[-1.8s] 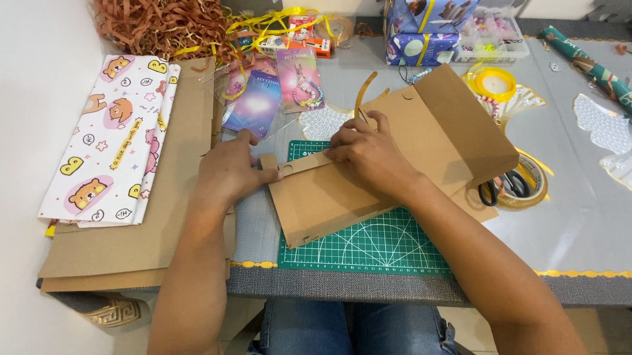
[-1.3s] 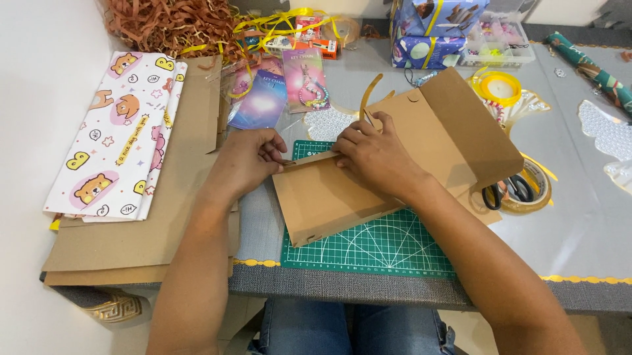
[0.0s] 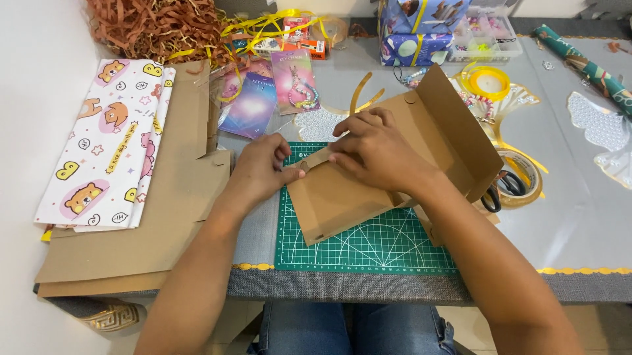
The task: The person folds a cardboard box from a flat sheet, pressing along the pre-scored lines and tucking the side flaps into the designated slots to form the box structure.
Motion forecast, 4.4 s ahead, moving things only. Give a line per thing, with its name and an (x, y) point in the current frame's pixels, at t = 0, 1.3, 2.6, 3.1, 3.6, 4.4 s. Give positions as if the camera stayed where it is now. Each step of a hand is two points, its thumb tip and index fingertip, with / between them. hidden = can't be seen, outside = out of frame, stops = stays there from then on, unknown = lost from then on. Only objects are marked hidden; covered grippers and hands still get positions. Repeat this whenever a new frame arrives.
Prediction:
brown cardboard box blank: (395, 158) (292, 177) (305, 178) (305, 171) (308, 167) (316, 170)
left hand: (299, 174)/(289, 158) (262, 261)/(250, 219) (295, 264)/(289, 248) (317, 261)/(331, 248) (239, 201)/(251, 189) (272, 110)/(268, 69)
right hand: (334, 158)/(333, 153) (341, 219)/(329, 218) (363, 259)/(367, 254) (342, 253)/(336, 243) (367, 206)/(366, 198) (359, 129)/(376, 112)

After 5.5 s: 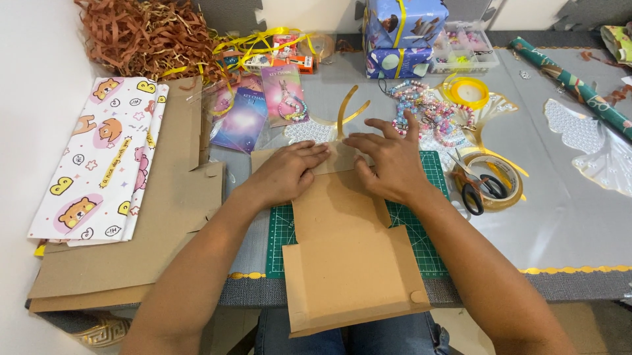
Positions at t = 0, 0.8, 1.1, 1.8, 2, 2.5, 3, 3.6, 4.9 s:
brown cardboard box blank: (341, 222) (344, 225) (336, 224) (299, 191) (302, 196) (295, 186) (298, 185) (302, 185) (301, 154)
left hand: (311, 172)/(331, 157) (307, 220)/(274, 200) (296, 244)/(285, 235) (278, 121)/(287, 99) (269, 148)/(274, 134) (256, 236)/(271, 196) (280, 256)/(285, 202) (326, 278)/(317, 222) (272, 201)/(282, 174)
right hand: (358, 159)/(345, 147) (353, 150)/(357, 150) (377, 121)/(383, 126) (381, 230)/(365, 220) (378, 231)/(357, 204) (386, 249)/(350, 192) (389, 251)/(352, 188) (384, 270)/(344, 193) (361, 193)/(360, 197)

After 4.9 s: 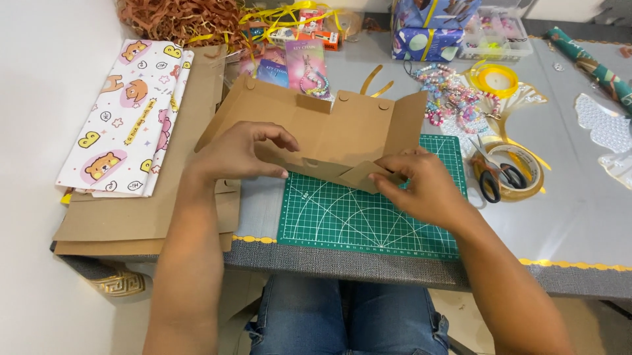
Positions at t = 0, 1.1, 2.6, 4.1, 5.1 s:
brown cardboard box blank: (321, 130) (336, 123) (335, 128) (330, 134) (344, 143)
left hand: (287, 177)/(299, 150) (319, 148)/(320, 153) (333, 170)/(327, 172) (336, 179)/(339, 182) (341, 177)/(338, 182)
right hand: (377, 177)/(376, 180) (386, 161)/(380, 154) (376, 164)/(374, 162) (348, 189)/(358, 193) (363, 180)/(359, 207)

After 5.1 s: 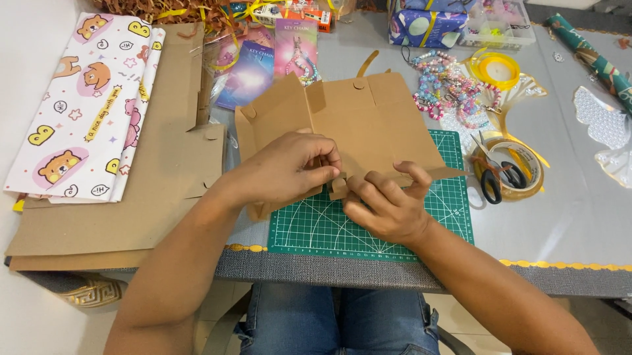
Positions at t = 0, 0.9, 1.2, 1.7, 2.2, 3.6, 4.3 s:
left hand: (336, 173)/(333, 178) (333, 178)/(337, 178) (334, 176)/(338, 177) (336, 172)/(344, 174) (339, 178)/(347, 180) (331, 197)/(324, 171) (345, 208)/(321, 183)
right hand: (361, 178)/(357, 206) (335, 195)/(351, 194) (339, 185)/(352, 189) (339, 182)/(345, 191) (344, 185)/(346, 189) (342, 179)/(352, 170) (339, 175)/(354, 183)

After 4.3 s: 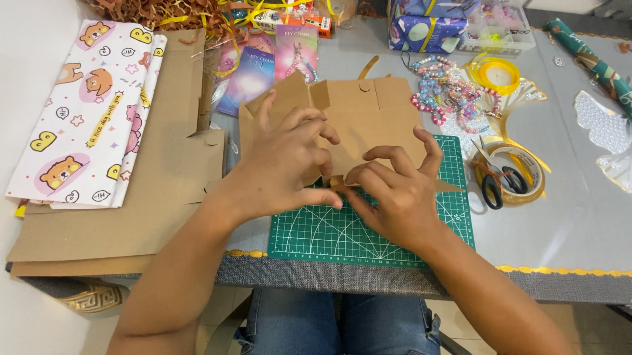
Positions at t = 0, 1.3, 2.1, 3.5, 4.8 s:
left hand: (345, 209)/(321, 184) (340, 167)/(338, 171) (342, 169)/(341, 173) (340, 172)/(340, 180) (348, 160)/(350, 164)
right hand: (338, 176)/(354, 184) (350, 168)/(355, 192) (352, 174)/(347, 181) (347, 184)/(351, 194) (358, 169)/(359, 180)

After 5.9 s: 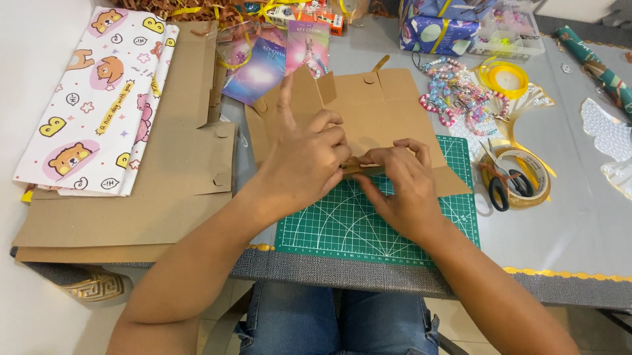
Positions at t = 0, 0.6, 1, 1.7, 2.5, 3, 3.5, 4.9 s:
brown cardboard box blank: (354, 133) (351, 131) (352, 132) (362, 141) (359, 129) (349, 131) (336, 117) (322, 113)
left hand: (342, 162)/(344, 153) (351, 181)/(344, 161) (352, 183)/(346, 172) (347, 170)/(367, 139) (373, 218)/(350, 179) (334, 156)/(335, 159) (371, 170)/(379, 141) (360, 153)/(371, 154)
right hand: (360, 170)/(366, 163) (362, 172)/(362, 166) (360, 177)/(363, 172) (352, 177)/(353, 182) (362, 174)/(364, 171) (396, 209)/(417, 140) (426, 152)/(428, 151) (377, 161)/(374, 165)

